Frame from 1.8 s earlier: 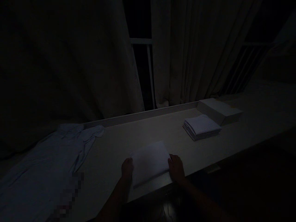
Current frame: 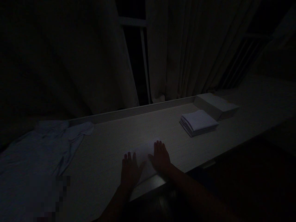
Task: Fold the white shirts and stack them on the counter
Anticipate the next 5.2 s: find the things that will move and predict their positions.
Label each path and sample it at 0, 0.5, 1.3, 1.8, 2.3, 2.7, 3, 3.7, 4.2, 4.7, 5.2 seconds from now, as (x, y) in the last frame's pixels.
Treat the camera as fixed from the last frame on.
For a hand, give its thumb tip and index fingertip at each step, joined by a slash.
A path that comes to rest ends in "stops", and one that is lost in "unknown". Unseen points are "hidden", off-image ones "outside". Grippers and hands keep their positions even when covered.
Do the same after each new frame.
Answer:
left hand: (144, 162)/(134, 153) (145, 163)/(134, 153) (142, 163)/(133, 154) (143, 160)/(135, 152) (162, 146)/(162, 140) (163, 146)/(161, 138) (164, 149)/(159, 139) (140, 175)/(136, 162) (140, 175)/(136, 162) (140, 170)/(134, 159) (137, 173)/(130, 163)
right hand: (149, 155)/(155, 144) (150, 153)/(156, 142) (153, 148)/(155, 140) (154, 150)/(156, 141) (157, 155)/(156, 144) (165, 175)/(166, 159) (167, 179)/(167, 162) (153, 172)/(157, 162) (169, 166)/(167, 155) (148, 163)/(149, 151) (148, 163)/(148, 152)

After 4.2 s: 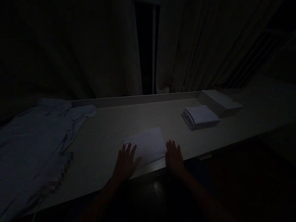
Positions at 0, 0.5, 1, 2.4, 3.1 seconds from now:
left hand: (140, 158)/(137, 146) (140, 154)/(135, 144) (138, 156)/(131, 146) (140, 173)/(129, 161) (139, 150)/(135, 140)
right hand: (168, 153)/(168, 143) (149, 148)/(150, 138) (148, 148)/(149, 138) (122, 156)/(120, 143) (144, 145)/(143, 135)

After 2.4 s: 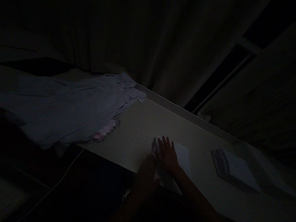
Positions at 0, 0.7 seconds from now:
left hand: (159, 179)/(157, 160) (171, 157)/(171, 145)
right hand: (157, 151)/(159, 139) (177, 156)/(179, 146)

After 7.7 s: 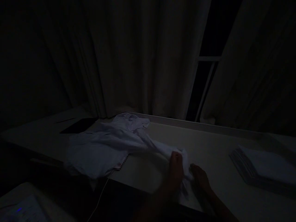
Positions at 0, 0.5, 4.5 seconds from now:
white collared button-up shirt: (134, 143) (129, 175) (192, 194)
left hand: (181, 150)/(182, 157) (209, 197)/(211, 199) (110, 156)/(110, 154)
right hand: (189, 168)/(188, 166) (177, 199)/(172, 194) (212, 163)/(216, 166)

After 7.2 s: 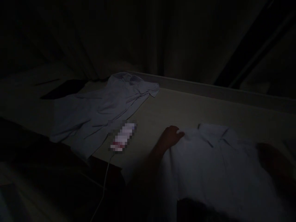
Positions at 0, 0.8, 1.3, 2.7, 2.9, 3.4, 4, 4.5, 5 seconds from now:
white collared button-up shirt: (222, 176) (242, 178) (218, 173) (208, 162) (208, 162) (219, 169) (240, 185) stops
left hand: (185, 133)/(180, 134) (182, 123)/(184, 118) (183, 127)/(181, 123) (191, 134)/(188, 121) (200, 144)/(198, 133) (194, 188)/(191, 167) (187, 164)/(183, 150) (177, 154)/(168, 141) (185, 171)/(178, 152)

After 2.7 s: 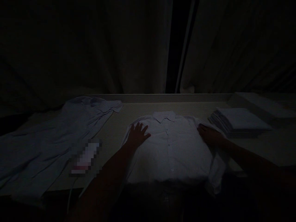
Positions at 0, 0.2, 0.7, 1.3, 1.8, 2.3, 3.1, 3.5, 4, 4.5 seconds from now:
white collared button-up shirt: (169, 151) (169, 151) (171, 153) (172, 154) (172, 154) (172, 154) (172, 154) (172, 154) (168, 147) (168, 144)
left hand: (150, 135)/(147, 125) (154, 139)/(153, 132) (156, 175)/(153, 160) (146, 158)/(143, 149) (138, 153)/(131, 146) (147, 164)/(139, 152) (147, 164)/(139, 154) (151, 142)/(146, 136) (152, 120)/(150, 121) (147, 114)/(147, 112)
right hand: (202, 134)/(198, 129) (202, 136)/(197, 131) (226, 165)/(221, 161) (203, 150)/(201, 142) (189, 157)/(187, 146) (193, 154)/(193, 147) (192, 150)/(191, 147) (178, 138)/(179, 136) (180, 119)/(180, 118) (181, 120)/(180, 117)

